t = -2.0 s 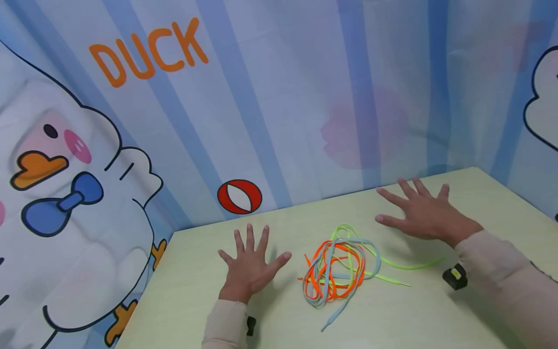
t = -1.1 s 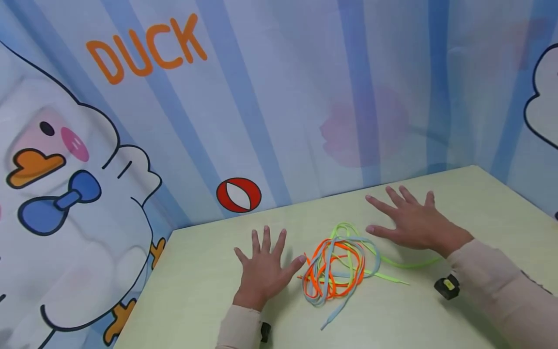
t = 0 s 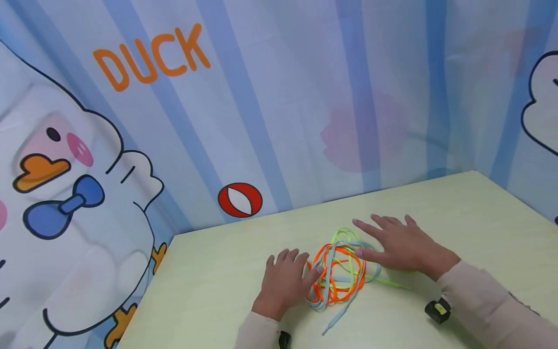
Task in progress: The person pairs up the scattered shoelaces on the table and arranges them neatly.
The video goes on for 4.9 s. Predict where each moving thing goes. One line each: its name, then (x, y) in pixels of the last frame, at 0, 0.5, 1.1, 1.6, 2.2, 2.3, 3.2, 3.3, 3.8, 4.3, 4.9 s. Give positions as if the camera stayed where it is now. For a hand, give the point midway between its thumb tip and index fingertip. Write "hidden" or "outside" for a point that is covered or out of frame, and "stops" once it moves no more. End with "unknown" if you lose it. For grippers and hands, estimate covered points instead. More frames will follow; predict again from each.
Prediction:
neon green shoelace: (361, 246) (361, 246) (361, 246) (361, 246) (361, 246) (361, 246) (357, 264) (360, 266) (359, 267) (356, 261) (355, 266)
orange shoelace: (338, 273) (338, 273) (343, 276) (340, 282) (336, 291) (337, 292) (342, 298) (343, 299) (341, 304) (340, 301) (325, 289)
light blue shoelace: (331, 267) (331, 267) (333, 268) (332, 269) (331, 273) (332, 274) (341, 280) (342, 281) (340, 287) (340, 286) (331, 288)
left hand: (311, 256) (318, 263) (325, 277) (323, 281) (319, 287) (321, 287) (321, 292) (323, 293) (323, 294) (326, 294) (332, 257)
right hand: (349, 232) (348, 237) (354, 251) (355, 257) (359, 263) (363, 263) (363, 264) (365, 264) (359, 264) (363, 264) (347, 262)

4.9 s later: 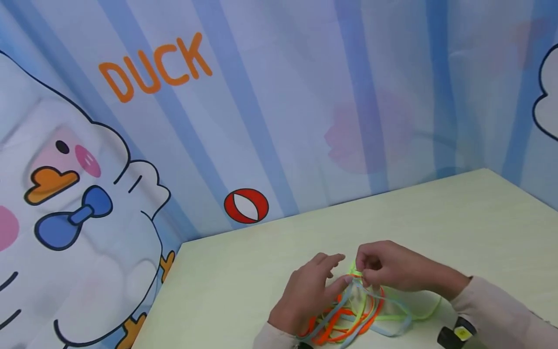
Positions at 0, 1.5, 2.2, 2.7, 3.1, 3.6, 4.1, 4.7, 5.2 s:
neon green shoelace: (357, 270) (344, 243) (327, 239) (328, 239) (328, 235) (328, 230) (327, 224) (331, 219) (336, 214)
left hand: (341, 261) (314, 247) (298, 243) (290, 240) (281, 236) (275, 232) (270, 230) (265, 227) (264, 223)
right hand: (357, 265) (361, 234) (368, 228) (370, 227) (370, 226) (369, 222) (370, 213) (375, 206) (383, 199)

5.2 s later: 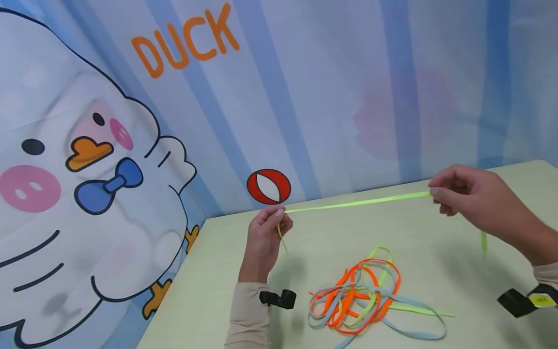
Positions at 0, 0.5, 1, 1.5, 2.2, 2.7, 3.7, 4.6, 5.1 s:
neon green shoelace: (360, 203) (364, 205) (363, 203) (365, 201) (366, 204) (372, 210) (371, 214) (373, 208) (371, 209)
left hand: (283, 207) (284, 210) (277, 208) (270, 207) (266, 209) (265, 211) (265, 213) (269, 212) (270, 214)
right hand: (417, 190) (422, 190) (433, 187) (441, 186) (444, 190) (450, 196) (452, 206) (453, 198) (451, 197)

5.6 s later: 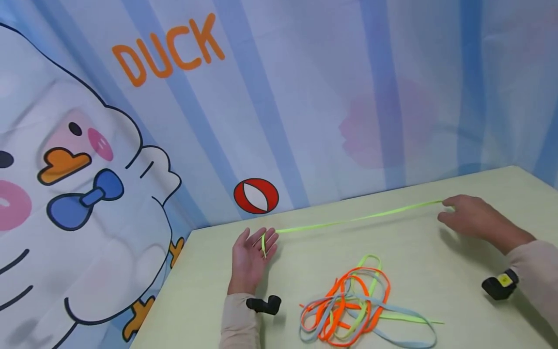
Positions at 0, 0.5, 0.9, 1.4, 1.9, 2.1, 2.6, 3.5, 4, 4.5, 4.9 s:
left hand: (258, 224) (257, 224) (258, 225) (260, 226) (260, 228) (259, 229) (258, 228) (284, 229) (301, 238) (311, 242) (327, 254)
right hand: (429, 206) (431, 207) (432, 208) (434, 207) (435, 207) (437, 208) (436, 207) (411, 220) (388, 238) (363, 262) (360, 271)

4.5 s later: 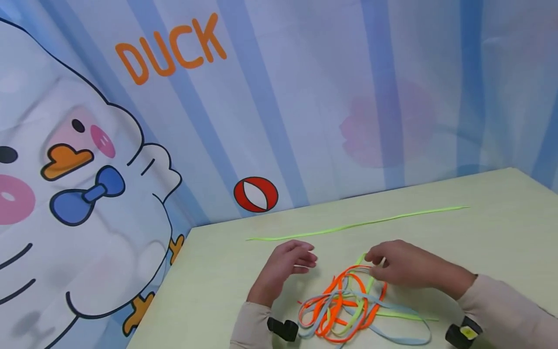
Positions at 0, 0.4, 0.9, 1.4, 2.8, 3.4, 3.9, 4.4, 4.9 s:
neon green shoelace: (364, 256) (364, 256) (364, 256) (364, 256) (364, 256) (364, 256) (379, 260) (379, 266) (376, 269)
orange shoelace: (343, 303) (343, 303) (343, 304) (348, 305) (350, 299) (350, 304) (352, 317) (354, 322) (354, 315)
left hand: (309, 242) (324, 253) (337, 266) (342, 269) (344, 264) (344, 269) (355, 293) (356, 299) (357, 284)
right hand: (360, 261) (357, 270) (362, 274) (369, 278) (359, 256) (359, 261) (369, 270) (380, 271) (379, 269)

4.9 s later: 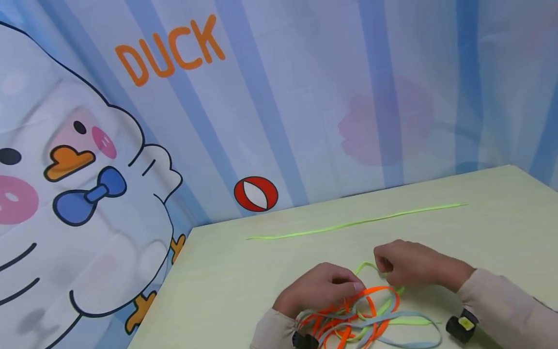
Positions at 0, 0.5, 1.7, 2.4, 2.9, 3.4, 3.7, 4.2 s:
neon green shoelace: (370, 265) (357, 264) (345, 240) (338, 234) (341, 228) (340, 226) (341, 228) (346, 225)
left hand: (355, 281) (348, 257) (318, 240) (291, 235) (287, 236) (281, 238) stops
right hand: (378, 266) (366, 263) (368, 235) (369, 230) (381, 215) (389, 210) (393, 209) (403, 203)

